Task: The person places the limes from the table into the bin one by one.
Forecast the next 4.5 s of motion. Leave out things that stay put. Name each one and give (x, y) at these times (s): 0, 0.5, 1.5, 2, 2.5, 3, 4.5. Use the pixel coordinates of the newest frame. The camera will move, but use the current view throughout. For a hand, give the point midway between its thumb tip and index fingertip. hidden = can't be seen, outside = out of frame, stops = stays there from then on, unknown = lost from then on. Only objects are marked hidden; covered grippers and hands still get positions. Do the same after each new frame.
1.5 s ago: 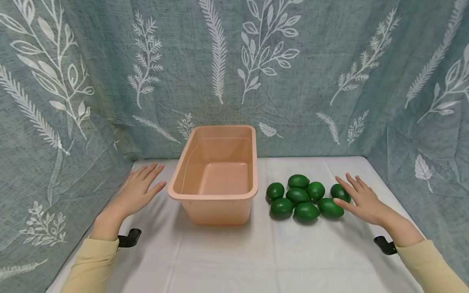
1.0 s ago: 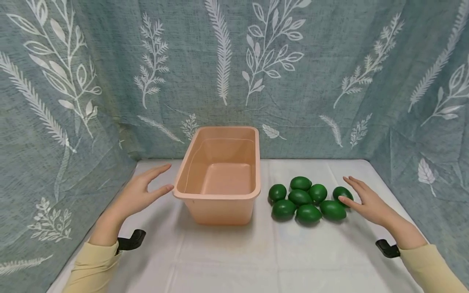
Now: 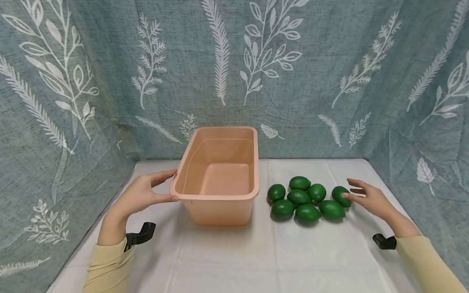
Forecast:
green lime: (341, 195) (341, 195) (345, 193) (338, 181) (320, 166) (289, 151) (233, 191)
right hand: (332, 185) (328, 189) (331, 187) (327, 175) (310, 161) (278, 147) (228, 138)

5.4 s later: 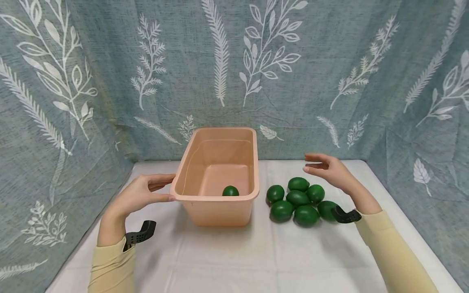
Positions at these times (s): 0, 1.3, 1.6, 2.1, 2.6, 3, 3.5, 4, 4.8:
green lime: (328, 211) (330, 210) (329, 210) (331, 205) (324, 186) (312, 171) (295, 156) (274, 148) (242, 147)
right hand: (293, 161) (319, 204) (317, 204) (318, 200) (313, 182) (301, 167) (283, 153) (262, 144) (231, 142)

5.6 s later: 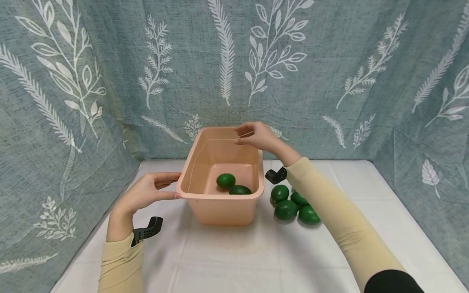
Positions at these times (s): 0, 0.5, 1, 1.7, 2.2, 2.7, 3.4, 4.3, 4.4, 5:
green lime: (321, 194) (321, 194) (321, 194) (321, 194) (321, 194) (321, 194) (321, 192) (324, 192) (325, 190) (329, 179)
right hand: (225, 136) (249, 139) (275, 154) (302, 170) (313, 179) (314, 187) (308, 187) (310, 186) (312, 184) (315, 173)

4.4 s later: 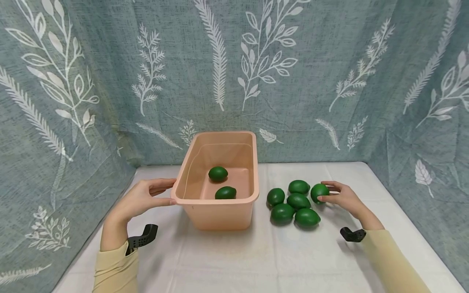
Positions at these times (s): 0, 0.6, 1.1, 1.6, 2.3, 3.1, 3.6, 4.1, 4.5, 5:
green lime: (320, 193) (322, 182) (315, 168) (297, 155) (267, 148) (238, 151) (229, 158) hidden hidden hidden
right hand: (308, 187) (310, 176) (302, 163) (285, 151) (255, 144) (227, 147) (221, 148) (241, 146) (262, 155) (280, 172)

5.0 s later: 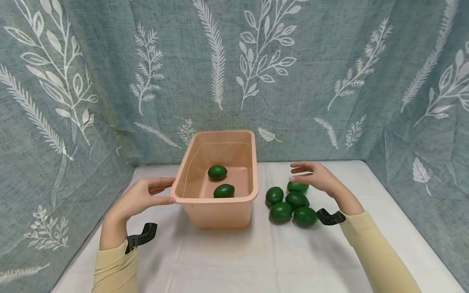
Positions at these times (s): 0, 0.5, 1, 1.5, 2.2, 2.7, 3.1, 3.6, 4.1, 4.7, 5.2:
green lime: (305, 216) (305, 216) (305, 216) (305, 216) (304, 216) (306, 216) (308, 203) (300, 185) (280, 165) (252, 152) (236, 150)
right hand: (279, 171) (291, 187) (296, 198) (296, 207) (293, 210) (295, 210) (297, 198) (292, 180) (272, 162) (244, 149) (228, 146)

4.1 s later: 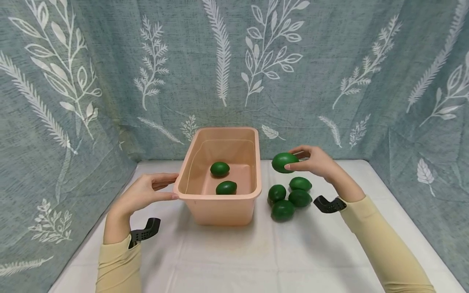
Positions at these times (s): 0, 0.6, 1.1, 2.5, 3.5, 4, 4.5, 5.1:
green lime: (285, 163) (257, 149) (240, 146) (234, 184) stops
right hand: (276, 159) (249, 146) (232, 143) (281, 162) (294, 173) (288, 180) (289, 181) (295, 173)

